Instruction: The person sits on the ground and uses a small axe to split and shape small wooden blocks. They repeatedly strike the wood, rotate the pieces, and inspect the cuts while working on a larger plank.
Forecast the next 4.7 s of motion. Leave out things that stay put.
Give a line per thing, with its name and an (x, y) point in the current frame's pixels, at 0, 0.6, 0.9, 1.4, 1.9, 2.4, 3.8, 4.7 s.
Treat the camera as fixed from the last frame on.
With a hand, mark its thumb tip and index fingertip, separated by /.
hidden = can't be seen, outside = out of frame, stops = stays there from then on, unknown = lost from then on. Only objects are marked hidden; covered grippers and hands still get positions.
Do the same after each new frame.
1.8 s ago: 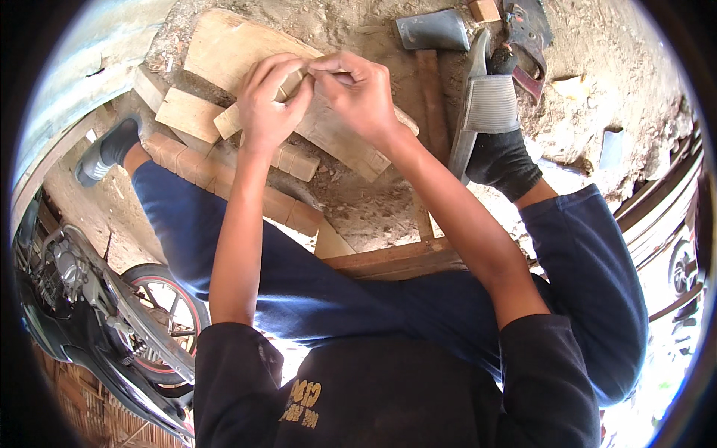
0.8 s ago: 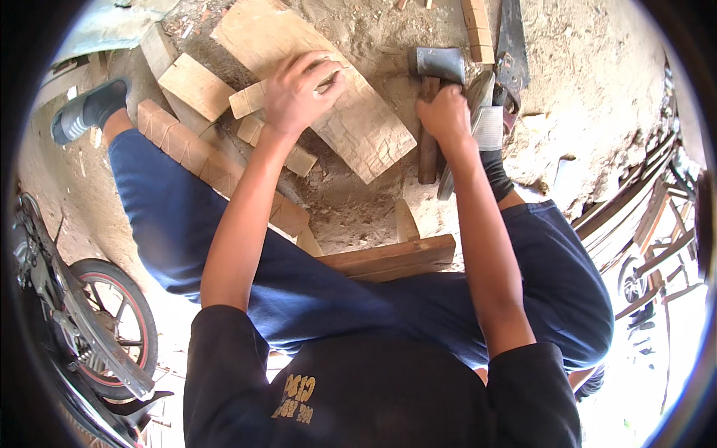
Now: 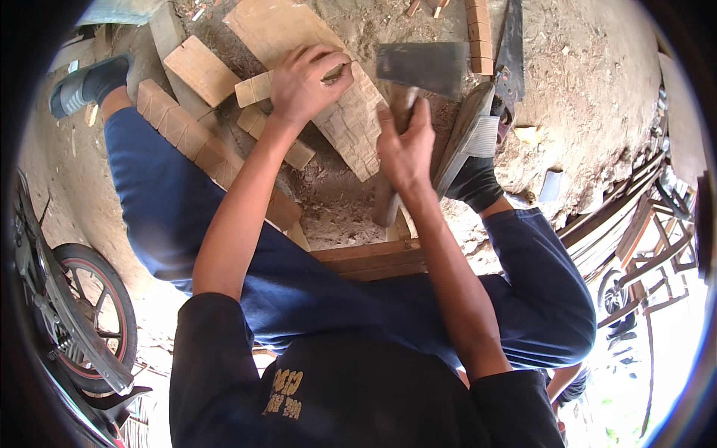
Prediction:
small axe with wooden handle: (404, 99) (393, 101) (401, 99) (389, 93) (387, 91) (386, 92) (385, 93) (402, 97)
left hand: (346, 64)/(343, 61) (351, 65)/(346, 58) (352, 63)/(346, 56) (348, 64)/(341, 57) (348, 65)/(342, 52) (347, 76)/(343, 56) (346, 76)/(347, 54) (352, 70)/(340, 32)

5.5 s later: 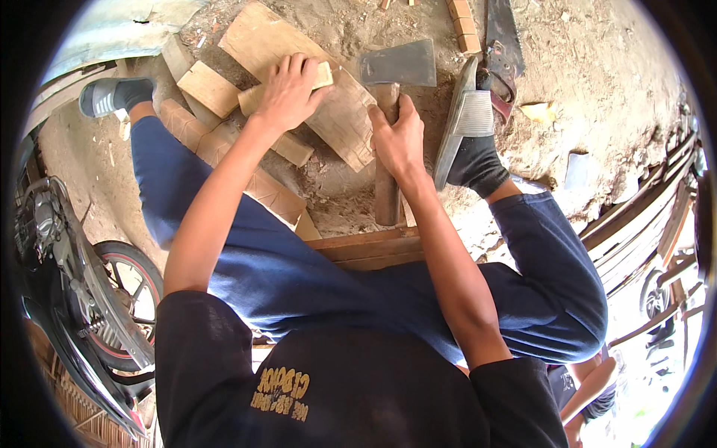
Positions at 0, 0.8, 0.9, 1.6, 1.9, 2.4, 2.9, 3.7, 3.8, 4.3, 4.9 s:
small axe with wooden handle: (388, 95) (385, 86) (385, 86) (380, 89) (381, 84) (376, 80) (359, 94) (357, 92) (370, 84) (368, 98) (362, 97)
left hand: (325, 86)/(312, 63) (302, 46)/(288, 29) (301, 46)/(287, 29) (297, 41)/(282, 26) (297, 45)/(278, 30) (297, 42)/(278, 27) (293, 47)/(285, 32) (293, 45)/(287, 39) stops
right hand: (371, 109)/(384, 109) (372, 99)/(384, 97) (371, 99)/(384, 97) (360, 104)/(375, 102) (364, 101)/(379, 97) (357, 98)/(373, 94) (351, 110)/(366, 104) (346, 107)/(363, 102) (350, 99)/(367, 95) (350, 107)/(355, 110) (346, 107)/(351, 110)

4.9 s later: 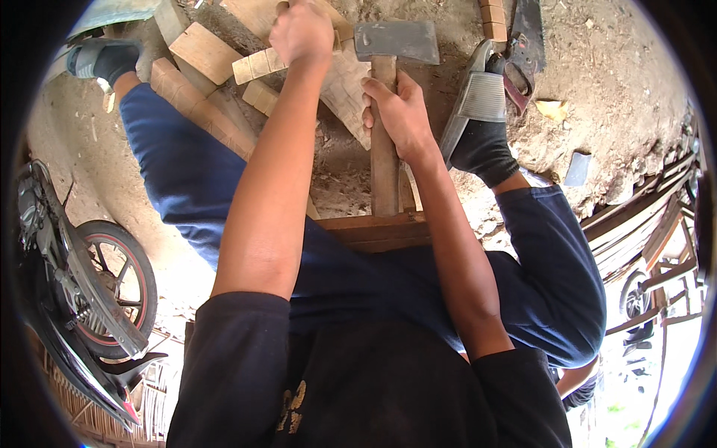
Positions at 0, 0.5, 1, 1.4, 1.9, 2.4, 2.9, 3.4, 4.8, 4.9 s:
small axe with wooden handle: (384, 72) (394, 65) (431, 68) (411, 66) (397, 34) (399, 27) (407, 25) (396, 45) (432, 54) (426, 51)
small pale notched wooden block: (285, 58) (287, 54) (287, 50) (290, 58) (295, 66) (296, 65) (297, 66) (296, 66) stops
left hand: (307, 6)/(299, 1) outside (288, 68)/(276, 33) (284, 83)/(272, 52) (295, 88)/(275, 62) (295, 88)/(275, 65) (294, 91)/(273, 67) (292, 91)/(272, 68) (288, 102)/(284, 59) (290, 107)/(289, 60)
right hand: (366, 80)/(370, 84) (371, 75)/(378, 78) (408, 81)/(411, 75) (390, 83)/(401, 72) (379, 48)/(401, 30) (381, 41)/(394, 25) (396, 29)/(396, 25) (390, 42)/(383, 47) (421, 54)/(420, 54) (417, 59)/(419, 61)

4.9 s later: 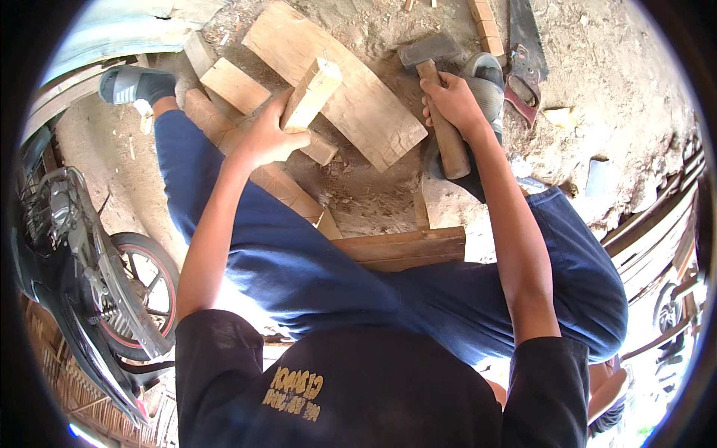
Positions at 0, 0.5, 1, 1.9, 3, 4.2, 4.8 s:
small axe with wooden handle: (429, 75) (423, 75) (427, 76) (424, 77) (421, 90) (401, 120) (421, 107)
small pale notched wooden block: (307, 101) (311, 128) (307, 89) (315, 89) (323, 119) stops
left hand: (307, 135)/(305, 93) (330, 157)/(323, 125) (311, 95)/(296, 79) (368, 69)/(341, 65) (328, 75)/(325, 78) (340, 74)/(328, 58) (340, 71)/(326, 56)
right hand: (421, 83)/(425, 86) (410, 83)/(407, 92) (416, 72)/(411, 83) (409, 73)/(407, 84) (405, 93)/(411, 107) (388, 128)/(403, 131) (398, 116)/(407, 128)

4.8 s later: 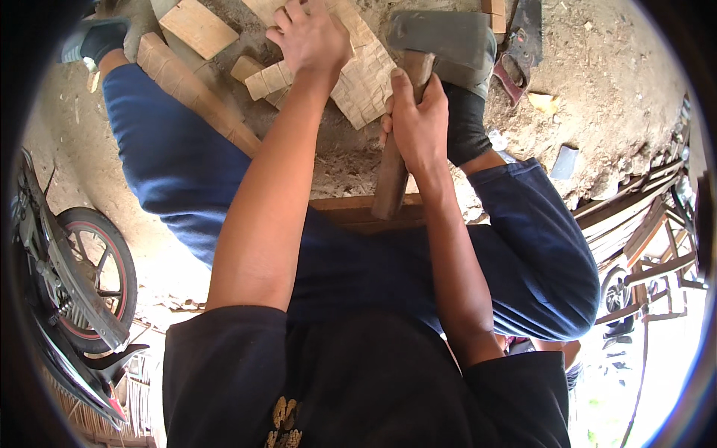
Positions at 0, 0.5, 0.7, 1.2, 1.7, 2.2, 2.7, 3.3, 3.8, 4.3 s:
small axe with wooden handle: (418, 69) (405, 78) (412, 71) (409, 78) (419, 71) (411, 69) (415, 65) (394, 85) (390, 77) (395, 67)
left hand: (325, 18)/(312, 1) (326, 20)/outside (326, 21)/outside (326, 22)/(310, 0) (326, 19)/outside (324, 18)/outside (325, 18)/outside (325, 12)/(305, 0) (318, 15)/(301, 0) (317, 14)/(297, 0)
right hand: (393, 74)/(396, 88) (396, 75)/(391, 92) (397, 69)/(393, 86) (396, 78)/(396, 92) (405, 72)/(407, 84) (386, 75)/(391, 86) (389, 73)/(400, 82) (375, 94)/(390, 100) (371, 79)/(383, 91) (377, 76)/(389, 87)

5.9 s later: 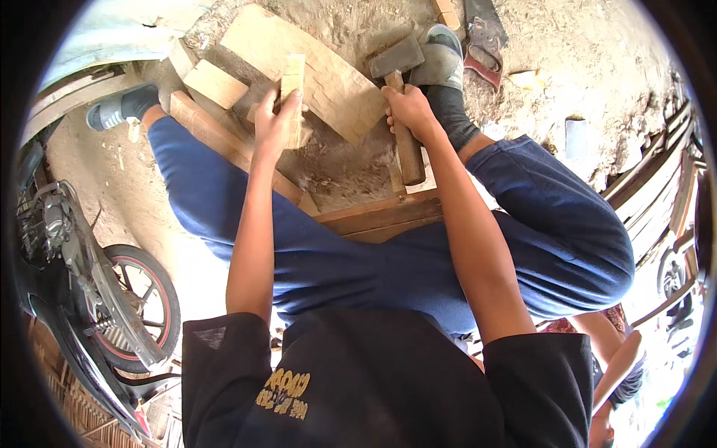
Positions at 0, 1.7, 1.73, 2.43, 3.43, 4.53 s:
small axe with wooden handle: (395, 84) (376, 85) (378, 85) (396, 58) (369, 63) (376, 59)
small pale notched wooden block: (291, 99) (305, 99) (304, 97) (305, 94) (304, 92) (306, 88)
left hand: (298, 91)/(294, 86) (311, 55)/(289, 42) (311, 56)/(289, 41) (308, 53)/(285, 39) (308, 53)/(285, 41) (307, 45)/(283, 40)
right hand: (383, 89)/(390, 97) (373, 85)/(385, 95) (371, 90)/(383, 100) (369, 68)/(384, 81) (360, 69)/(367, 79) (364, 64)/(372, 75)

